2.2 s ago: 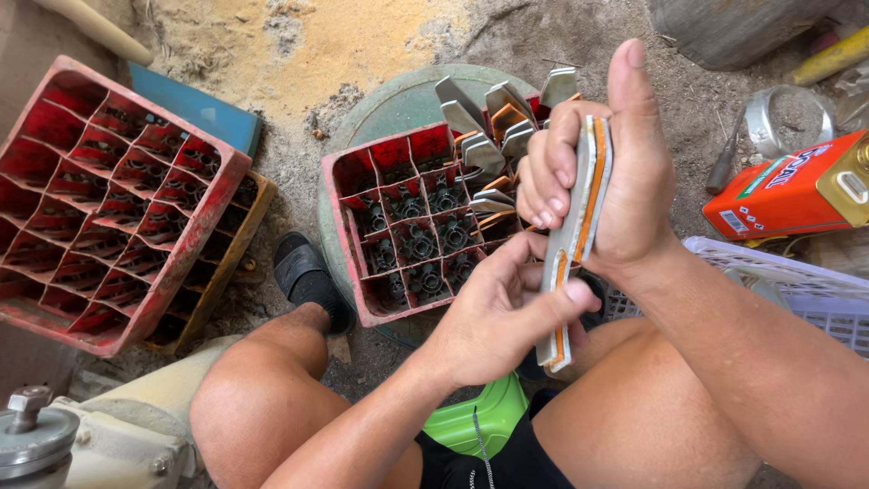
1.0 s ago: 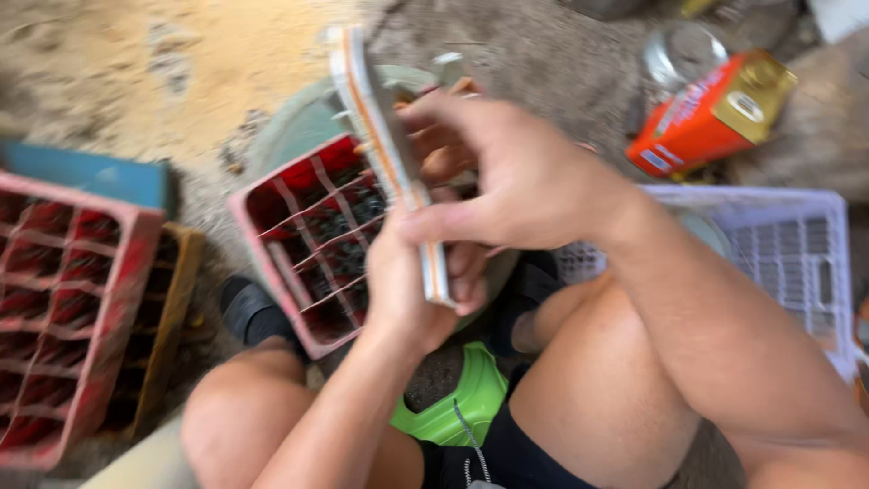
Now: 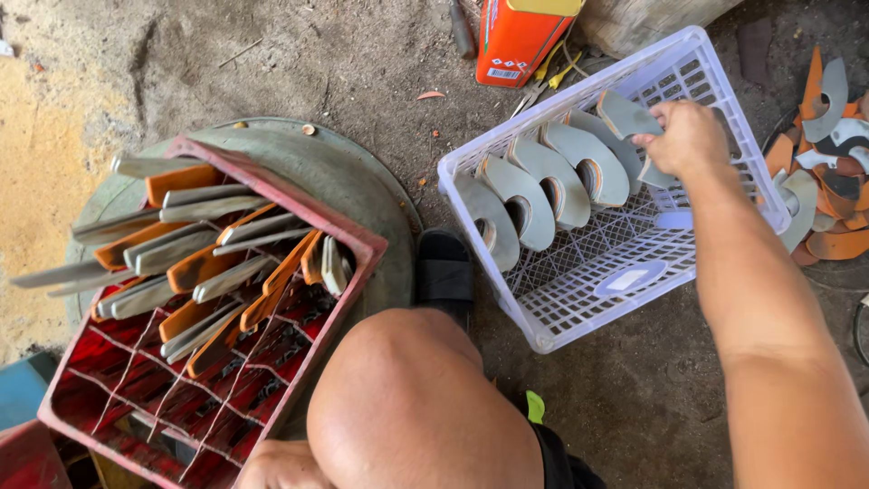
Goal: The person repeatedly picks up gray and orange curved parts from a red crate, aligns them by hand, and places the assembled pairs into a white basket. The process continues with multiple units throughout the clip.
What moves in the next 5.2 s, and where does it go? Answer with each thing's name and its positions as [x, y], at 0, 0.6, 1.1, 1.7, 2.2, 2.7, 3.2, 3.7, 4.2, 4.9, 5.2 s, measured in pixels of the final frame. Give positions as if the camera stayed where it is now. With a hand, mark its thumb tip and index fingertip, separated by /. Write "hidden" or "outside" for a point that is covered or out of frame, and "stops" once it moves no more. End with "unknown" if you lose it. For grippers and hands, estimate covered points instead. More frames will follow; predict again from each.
gray and orange layered curved piece: [633, 129] [612, 131] [608, 126] hidden hidden hidden hidden hidden hidden hidden hidden
gray curved part: [201, 331] [201, 331] [201, 331] [201, 331] [181, 350] [204, 344] [207, 366] [5, 485] [92, 437] [86, 403] [96, 398]
orange curved part: [217, 348] [217, 348] [217, 348] [217, 348] [217, 348] [223, 366] [207, 442] [81, 427] [48, 451] [44, 399] [80, 420]
left hand: [365, 482]/outside [378, 456]/[337, 473] [391, 470]/[356, 474] outside [115, 455]/[113, 447] [137, 435]/[129, 425] [148, 479]/[129, 456] outside outside outside outside
right hand: [631, 143]/[649, 116] [618, 147]/[625, 116] [613, 146]/[619, 113] [434, 200]/[412, 159] [151, 471]/[111, 464] [185, 419]/[174, 423] outside outside outside outside outside

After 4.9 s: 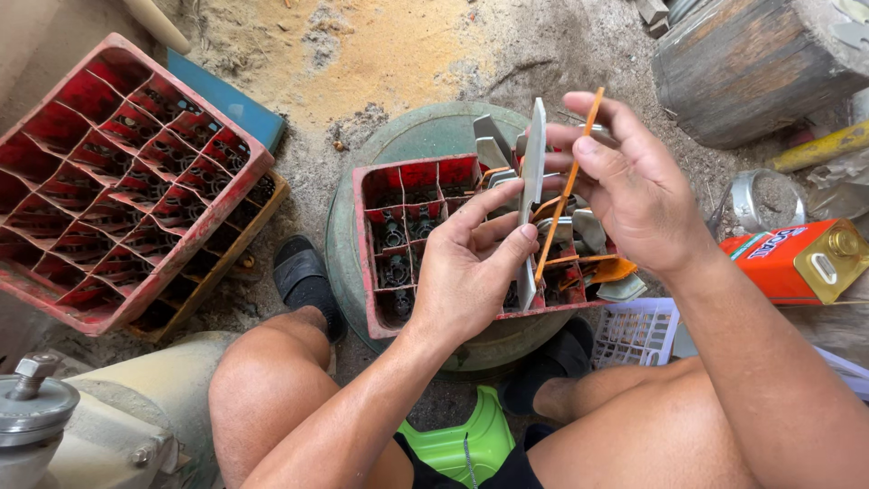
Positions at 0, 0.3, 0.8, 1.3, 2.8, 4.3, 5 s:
gray curved part: [531, 201] [542, 205] [542, 204] [545, 206] [557, 210] [562, 241] [550, 217]
orange curved part: [569, 185] [554, 209] [555, 207] [556, 209] [567, 214] [568, 245] [558, 222]
left hand: [531, 230]/[523, 181] [535, 235]/[531, 187] [534, 236]/[529, 189] [542, 240]/[535, 189] [554, 258]/[553, 253] [546, 274]/[554, 279] [540, 264]/[544, 262]
right hand: [591, 141]/[570, 100] [570, 156]/[534, 121] [576, 152]/[537, 113] [569, 155]/[530, 116] [577, 164]/[543, 146] [564, 246]/[591, 197] [629, 178]/[579, 116]

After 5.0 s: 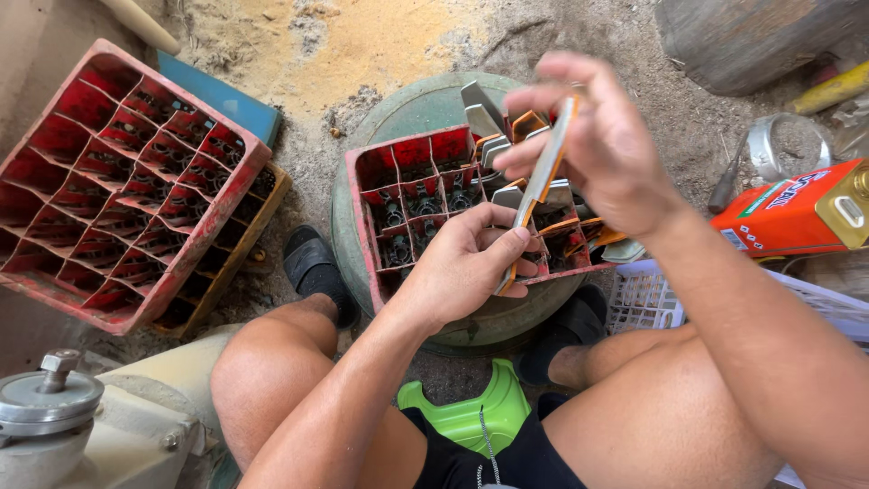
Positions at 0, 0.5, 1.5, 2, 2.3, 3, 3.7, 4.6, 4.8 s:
gray curved part: [538, 183] [564, 197] [520, 173] [347, 179] [374, 181] [456, 198] [498, 199] [513, 199] [514, 201]
orange curved part: [546, 187] [577, 207] [530, 173] [361, 182] [382, 184] [464, 198] [509, 201] [522, 199] [523, 201]
gray curved part: hidden hidden hidden [505, 203] [498, 214] [582, 162] [522, 202] [530, 200] [531, 201]
left hand: [527, 231]/[533, 229] [511, 194]/[551, 241] [492, 196]/[521, 249] [336, 197]/[408, 209] [372, 204]/[408, 213] [462, 218]/[481, 211] [502, 223]/[506, 206] [516, 220]/[523, 206] [518, 222]/[525, 208]
right hand: [592, 126]/[544, 70] [575, 117]/[579, 147] [567, 31]/[523, 134] [517, 213]/[525, 196] [502, 211]/[517, 197] [531, 155]/[553, 87] [522, 164]/[511, 127] [531, 161]/[519, 121] [530, 162]/[522, 121]

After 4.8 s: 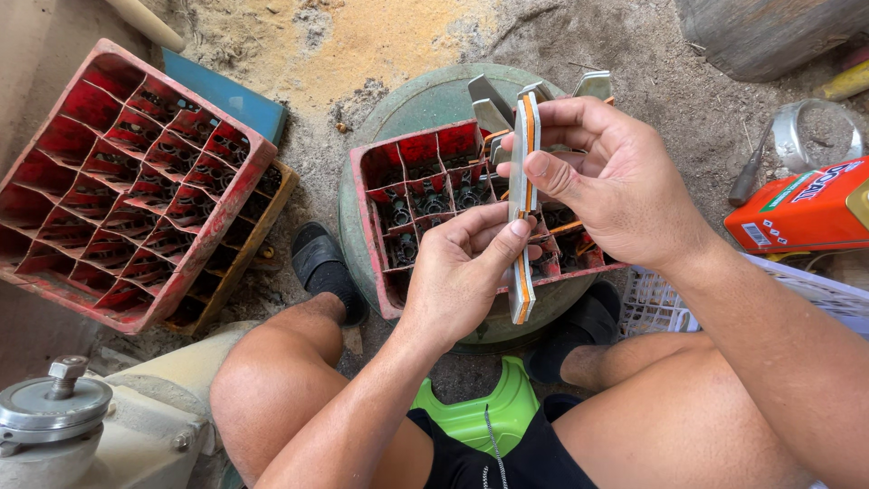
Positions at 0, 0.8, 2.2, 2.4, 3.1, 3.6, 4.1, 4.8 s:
gray curved part: [517, 204] [521, 208] [506, 213] [514, 216] [517, 212] [559, 225] [534, 264] [544, 203]
orange curved part: [527, 204] [529, 208] [512, 213] [520, 216] [524, 212] [570, 227] [539, 265] [545, 211]
gray curved part: [535, 204] [536, 208] [517, 213] [525, 216] [532, 212] [578, 228] [548, 265] [559, 174]
left hand: [522, 226]/[530, 209] [524, 240]/[535, 222] [511, 227]/[521, 218] [521, 239]/[533, 231] [537, 250]/[543, 229] [504, 217]/[556, 268] [528, 243]/[549, 313] [562, 240]/[588, 260]
right hand: [533, 165]/[525, 119] [524, 239]/[519, 101] [506, 177]/[494, 119] [513, 248]/[507, 104] [515, 215]/[521, 107] [626, 52]/[586, 163] [494, 158]/[535, 215] [638, 225]/[668, 169]

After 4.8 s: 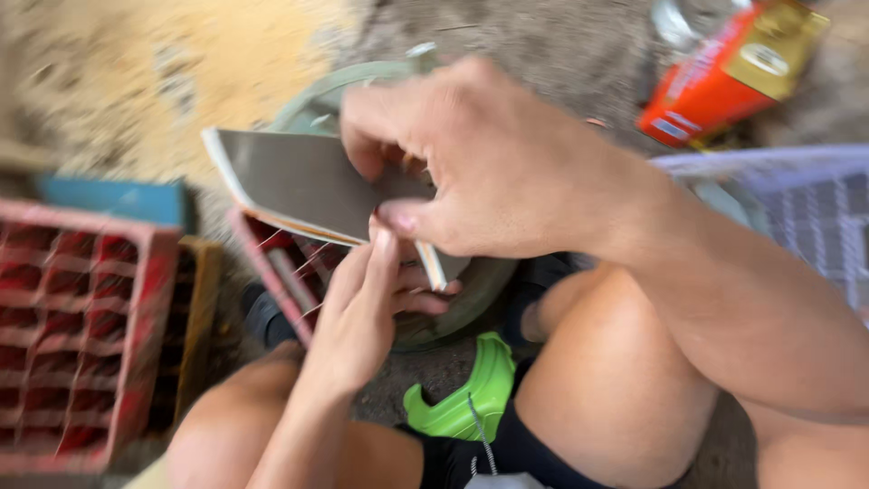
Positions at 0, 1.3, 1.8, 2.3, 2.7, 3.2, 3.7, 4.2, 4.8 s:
gray curved part: [326, 224] [763, 213] [760, 202] hidden hidden hidden hidden hidden hidden
orange curved part: [330, 231] [762, 215] [759, 204] hidden hidden hidden hidden hidden hidden
gray curved part: [326, 193] [764, 210] [761, 198] hidden hidden hidden hidden hidden hidden
left hand: [382, 242]/[429, 245] [570, 353]/[538, 370] [593, 361]/[554, 375] [571, 420]/[529, 418] [432, 366]/[396, 337] [426, 399]/[397, 355] [422, 394]/[408, 357] [428, 395]/[409, 354] [419, 403]/[411, 354]
right hand: [397, 216]/[387, 159] [762, 225]/[776, 201] [760, 218]/[773, 192] [636, 151]/[625, 115] [462, 211]/[451, 207] [407, 189]/[420, 173] [395, 193]/[418, 188] [416, 193]/[426, 177] [454, 221]/[441, 206]

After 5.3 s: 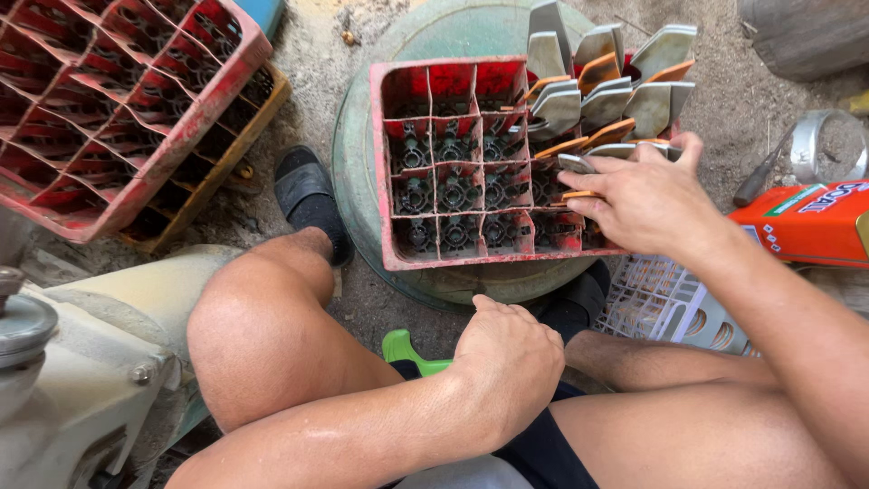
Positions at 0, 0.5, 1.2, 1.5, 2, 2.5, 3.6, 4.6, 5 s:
gray curved part: [576, 164] [557, 163] [657, 215] [601, 173] [540, 163] [655, 133] [655, 153] [627, 181] [659, 166]
orange curved part: [580, 194] [559, 185] [688, 235] [641, 188] [781, 111] [681, 151] [677, 160] [642, 187] [685, 176]
left hand: [521, 379]/[528, 331] [528, 379]/[533, 321] [546, 240]/[520, 235] [614, 213]/[593, 191] [573, 121]/[553, 65] [653, 184]/[649, 129] [655, 218]/[641, 213] [628, 239]/[634, 200] [625, 213]/[605, 186]
right hand: [573, 200]/[565, 180] [553, 194]/[558, 183] [752, 212]/[681, 222] [674, 153]/[650, 109] outside [745, 122]/[700, 47] [713, 144]/[705, 86] [639, 202]/[656, 74] [677, 183]/[758, 9]

